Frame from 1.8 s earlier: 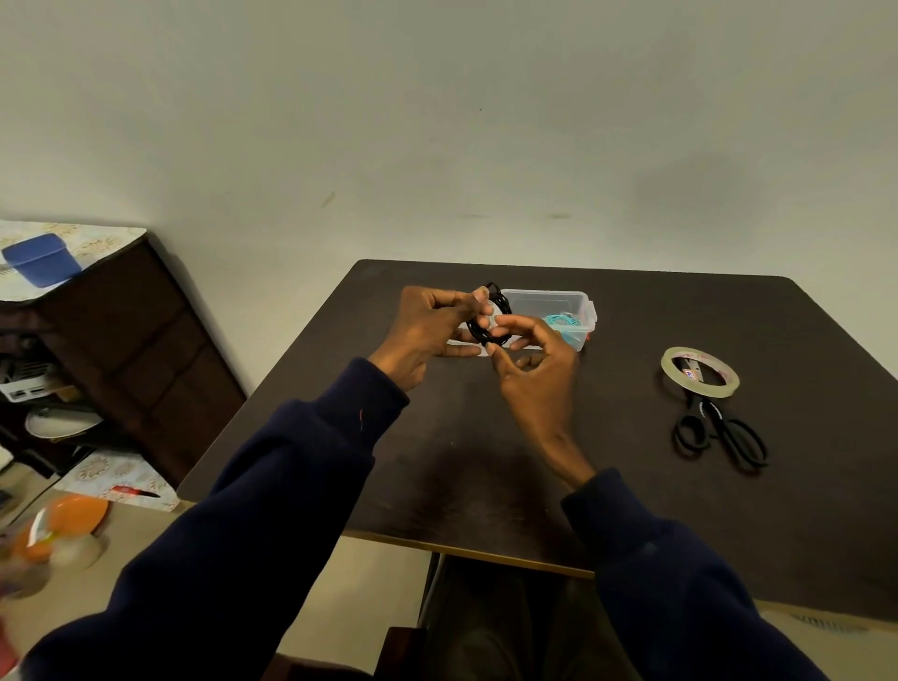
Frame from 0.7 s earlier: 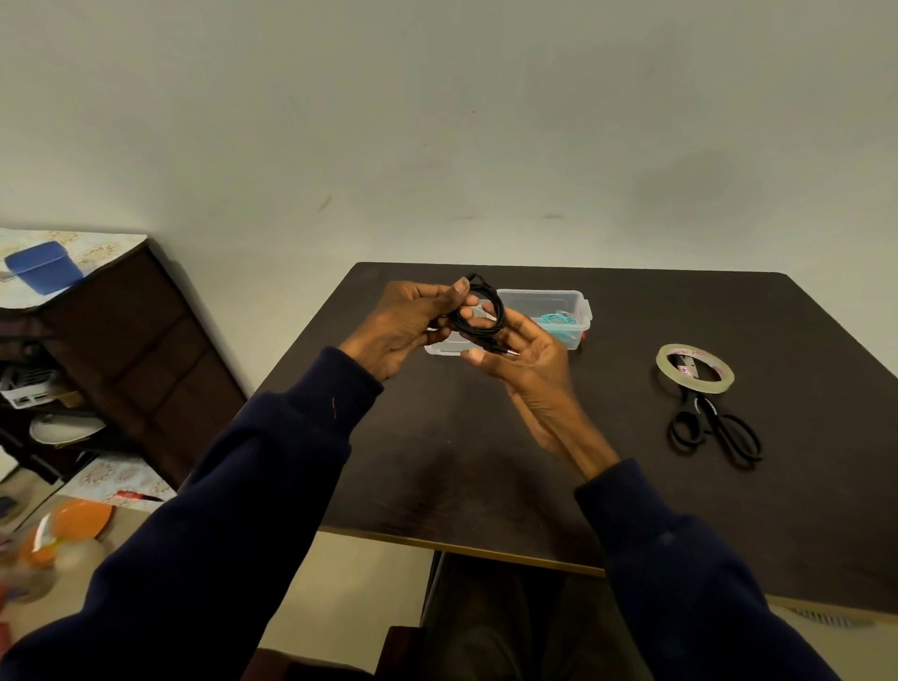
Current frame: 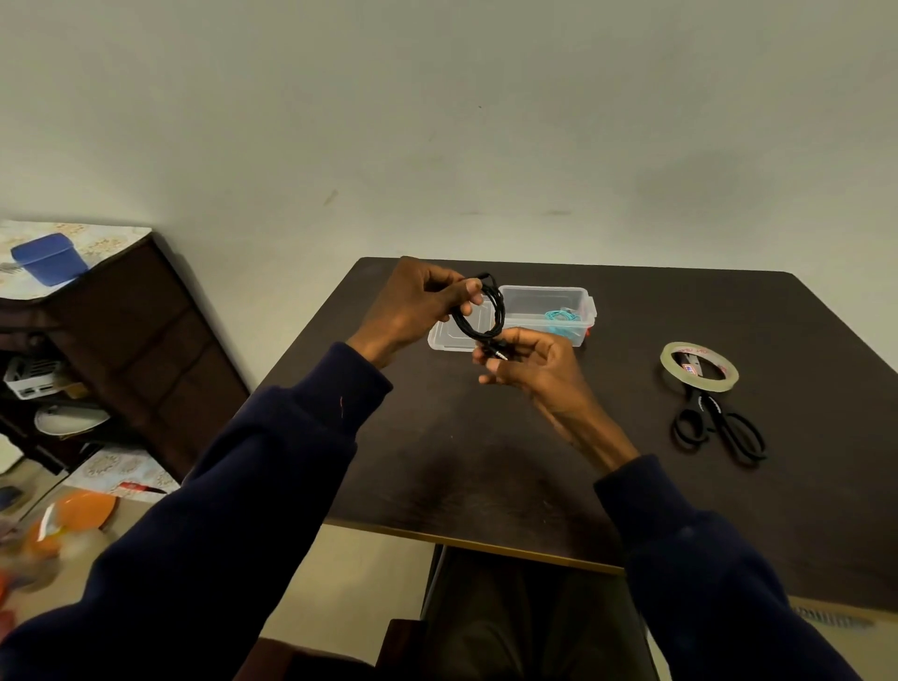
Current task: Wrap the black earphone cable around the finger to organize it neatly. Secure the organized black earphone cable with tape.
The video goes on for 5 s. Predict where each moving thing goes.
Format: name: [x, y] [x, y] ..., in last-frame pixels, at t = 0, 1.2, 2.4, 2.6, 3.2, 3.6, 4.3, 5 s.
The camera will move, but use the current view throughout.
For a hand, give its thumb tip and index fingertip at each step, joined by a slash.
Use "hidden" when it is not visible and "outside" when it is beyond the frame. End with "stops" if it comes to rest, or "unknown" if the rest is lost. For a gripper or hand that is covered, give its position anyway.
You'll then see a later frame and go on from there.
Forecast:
black earphone cable: [480, 312] [476, 317] [533, 355] [539, 352] [547, 359] [517, 344] stops
roll of clear tape: [699, 366] [699, 366] [699, 366] [679, 361] [622, 345] [569, 377] [565, 384] [550, 375]
left hand: [475, 280]/[480, 300] [479, 281]/[481, 307] [532, 330]/[532, 346] [543, 328]/[539, 344] [554, 342]/[554, 355] [536, 345]/[528, 339] [542, 366]/[536, 347] [514, 362]/[523, 347]
right hand: [484, 364]/[480, 341] [503, 326]/[496, 305] [590, 368]/[588, 355] [661, 352]/[665, 343] [625, 362]/[633, 341] [591, 394]/[585, 374] [553, 359]/[552, 370] [563, 351]/[545, 362]

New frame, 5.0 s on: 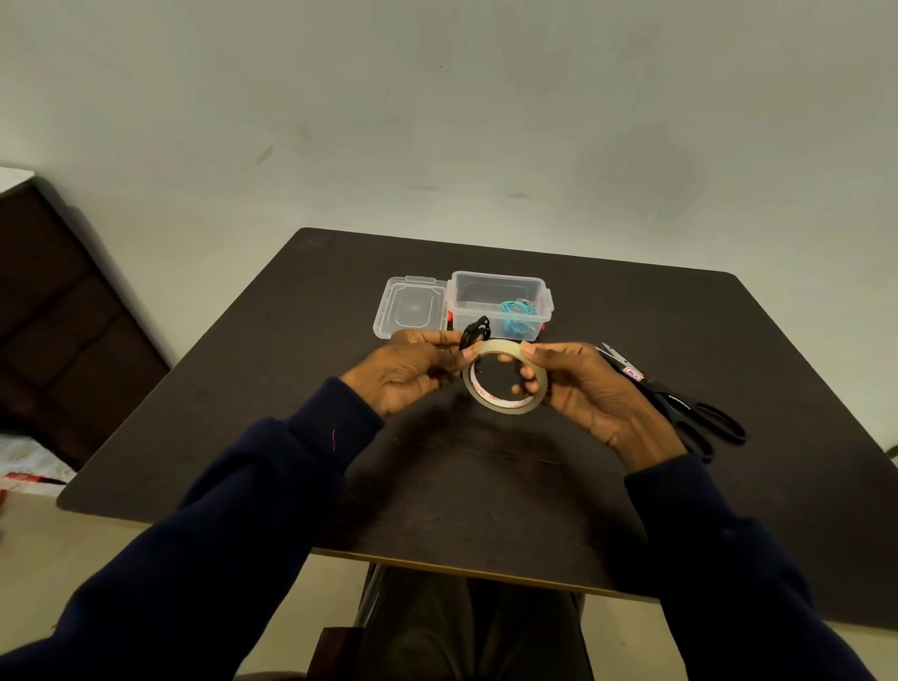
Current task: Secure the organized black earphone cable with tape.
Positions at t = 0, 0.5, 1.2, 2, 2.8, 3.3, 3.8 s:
black earphone cable: [476, 341] [467, 363] [450, 400] stops
roll of clear tape: [505, 376] [541, 359] [504, 371] [490, 364] [488, 368] [482, 370] [471, 368]
left hand: [467, 359]/[476, 343] [447, 357]/[458, 350] [446, 357]/[452, 335] [459, 352]/[458, 327] [455, 353]/[458, 338] [466, 342]/[469, 325] [447, 339]/[448, 324]
right hand: [519, 352]/[499, 361] [559, 331]/[541, 341] [513, 342]/[501, 353] [509, 338]/[493, 343] [511, 352]/[494, 356] [499, 350]/[488, 349] [493, 357]/[474, 350]

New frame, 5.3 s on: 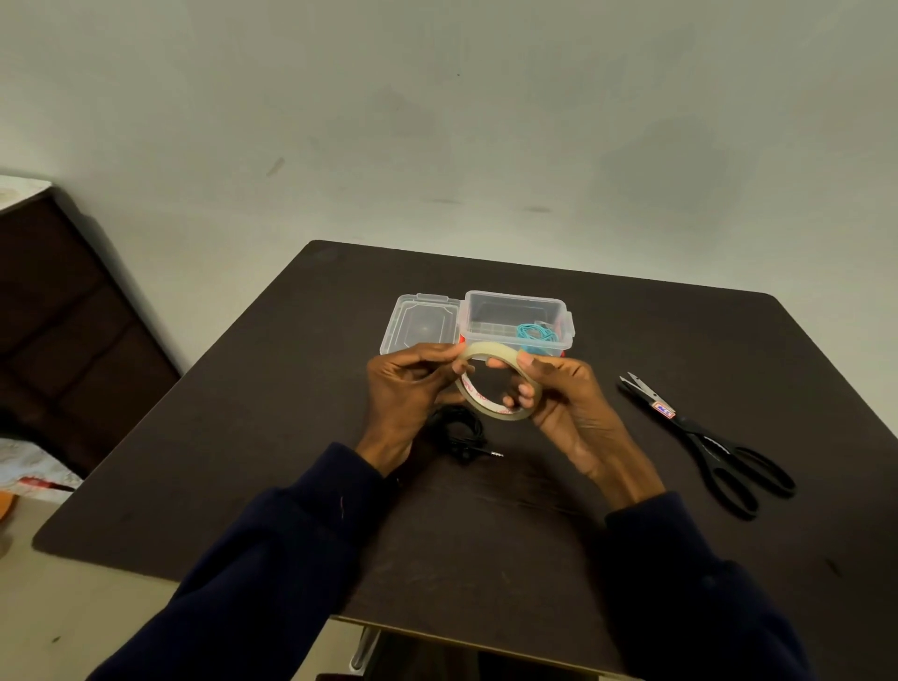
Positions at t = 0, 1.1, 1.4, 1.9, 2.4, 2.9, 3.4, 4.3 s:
roll of clear tape: [498, 381] [487, 376] [501, 382] [502, 376] [498, 379] [489, 364] [499, 383] [488, 383]
left hand: [460, 363]/[458, 344] [457, 364]/[453, 341] [481, 359]/[480, 333] [478, 351]/[473, 329] [470, 356]/[466, 335] [456, 357]/[461, 345] [479, 353]/[487, 330] [451, 365]/[450, 349]
right hand: [517, 360]/[498, 358] [516, 367]/[499, 350] [522, 356]/[506, 346] [527, 350]/[509, 339] [527, 373]/[506, 345] [531, 364]/[511, 339] [521, 365]/[510, 343] [516, 373]/[499, 348]

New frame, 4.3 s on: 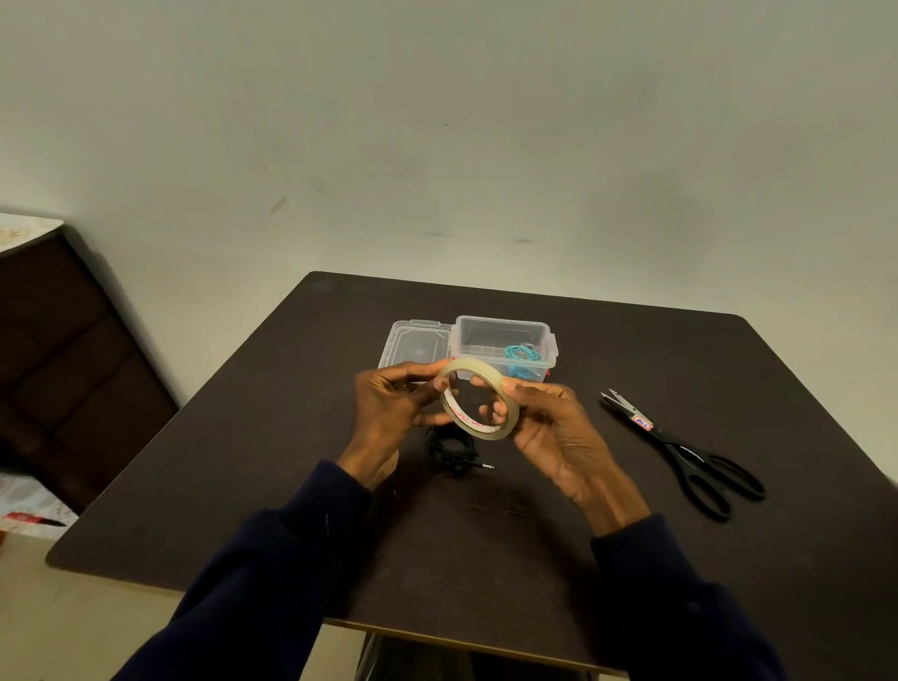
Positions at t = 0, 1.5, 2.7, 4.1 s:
roll of clear tape: [478, 397] [474, 402] [479, 417] [485, 420]
left hand: [444, 382]/[443, 368] [442, 388]/[439, 375] [453, 390]/[457, 368] [458, 397]/[468, 371]
right hand: [503, 386]/[488, 365] [500, 394]/[484, 372] [501, 394]/[485, 382] [503, 394]/[479, 395]

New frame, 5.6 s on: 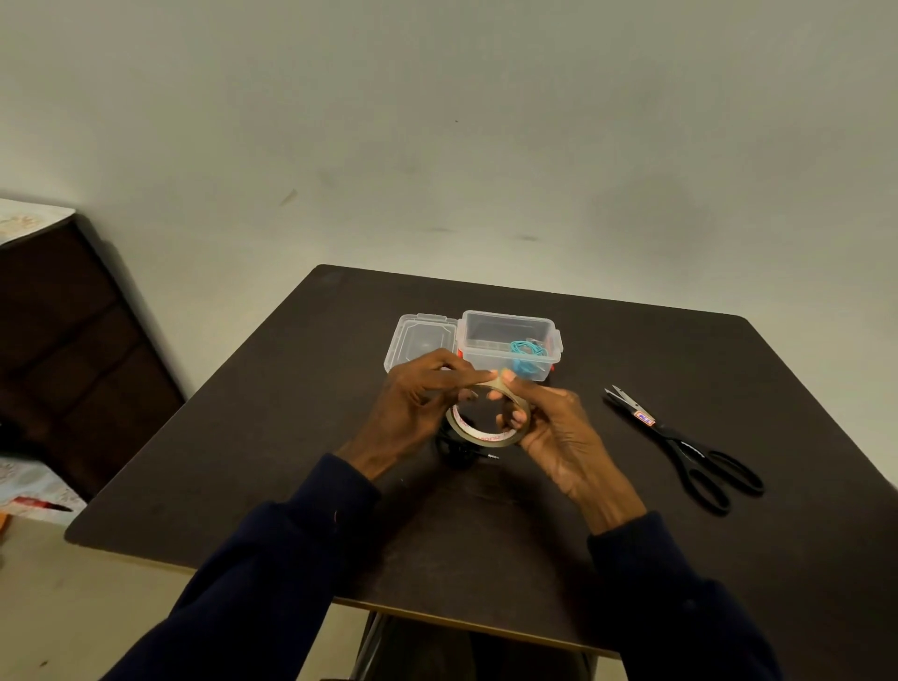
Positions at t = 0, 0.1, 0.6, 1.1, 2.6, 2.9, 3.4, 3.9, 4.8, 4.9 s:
roll of clear tape: [490, 410] [488, 413] [482, 415] [483, 406] [483, 410] [480, 406] [474, 394] [478, 402] [474, 380] [475, 379]
left hand: [469, 387]/[484, 368] [469, 388]/[482, 372] [457, 390]/[458, 368] [453, 384]/[449, 369] [450, 385]/[453, 369] [449, 388]/[448, 375] [445, 393]/[450, 389] [451, 389]/[451, 359] [445, 370]/[451, 360] [445, 371]/[451, 360]
right hand: [502, 378]/[490, 382] [504, 382]/[488, 390] [507, 398]/[484, 397] [507, 386]/[481, 384] [503, 398]/[474, 393] [500, 395]/[473, 393] [499, 385]/[473, 388] [503, 382]/[487, 383] [496, 368]/[482, 356] [496, 369]/[479, 355]

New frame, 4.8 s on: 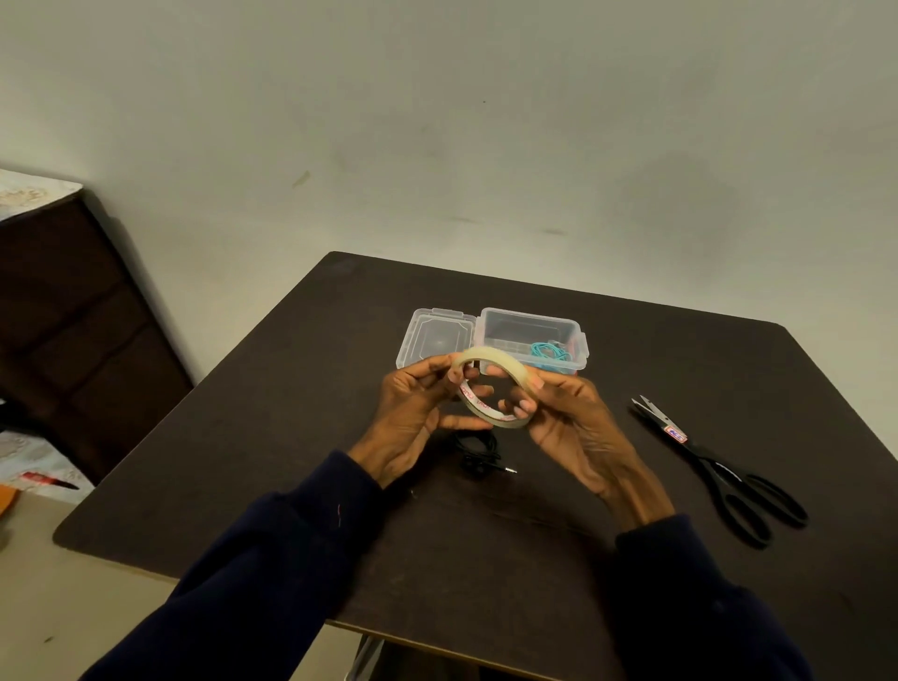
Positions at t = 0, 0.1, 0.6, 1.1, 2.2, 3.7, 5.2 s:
roll of clear tape: [495, 388] [496, 387] [496, 400] [493, 398] [494, 401] [504, 401] [520, 406]
left hand: [463, 375]/[470, 363] [463, 377]/[470, 363] [465, 380]/[466, 359] [462, 379]/[460, 361] [464, 383]/[460, 363] [484, 380]/[481, 351] [481, 349]/[491, 360]
right hand: [521, 377]/[504, 361] [522, 378]/[502, 360] [520, 390]/[505, 370] [521, 390]/[500, 372] [526, 405]/[495, 383] [523, 394]/[508, 387] [513, 436]/[516, 401]

